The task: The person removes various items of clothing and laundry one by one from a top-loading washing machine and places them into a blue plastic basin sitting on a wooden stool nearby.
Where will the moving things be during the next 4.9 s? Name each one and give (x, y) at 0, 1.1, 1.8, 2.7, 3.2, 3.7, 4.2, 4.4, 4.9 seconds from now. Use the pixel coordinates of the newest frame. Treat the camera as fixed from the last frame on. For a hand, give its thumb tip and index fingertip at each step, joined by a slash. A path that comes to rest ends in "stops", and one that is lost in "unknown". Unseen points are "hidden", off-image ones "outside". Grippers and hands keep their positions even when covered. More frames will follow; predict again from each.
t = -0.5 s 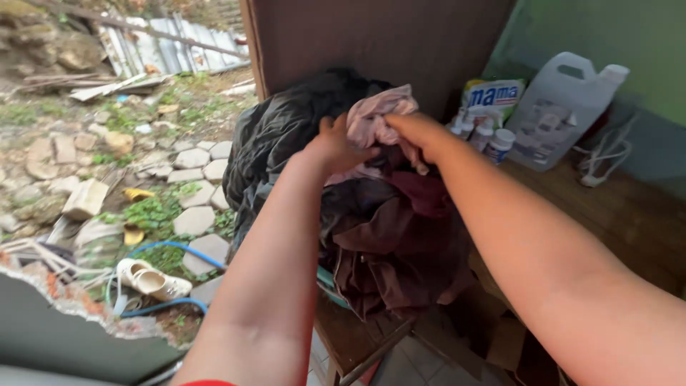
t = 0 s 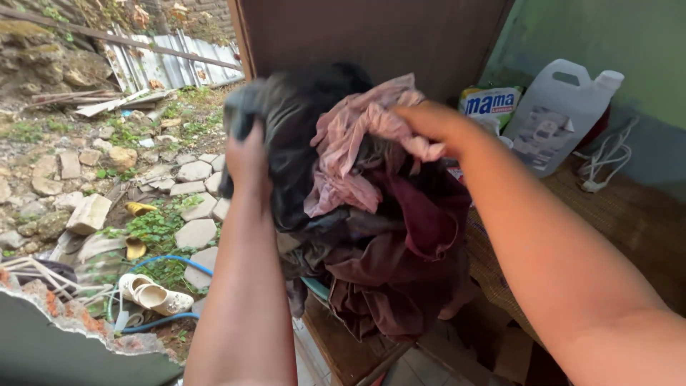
dark grey garment: (292, 123) (354, 185) (355, 205) stops
small pale pink underwear: hidden hidden hidden outside outside outside outside outside (189, 255)
left hand: (263, 116)/(261, 119) (362, 140)/(346, 113) (102, 204)/(151, 173) outside outside outside outside outside (92, 270)/(76, 238)
right hand: (390, 112)/(389, 123) (391, 142)/(403, 124) (180, 194)/(176, 174) outside outside outside outside outside (107, 275)/(120, 242)

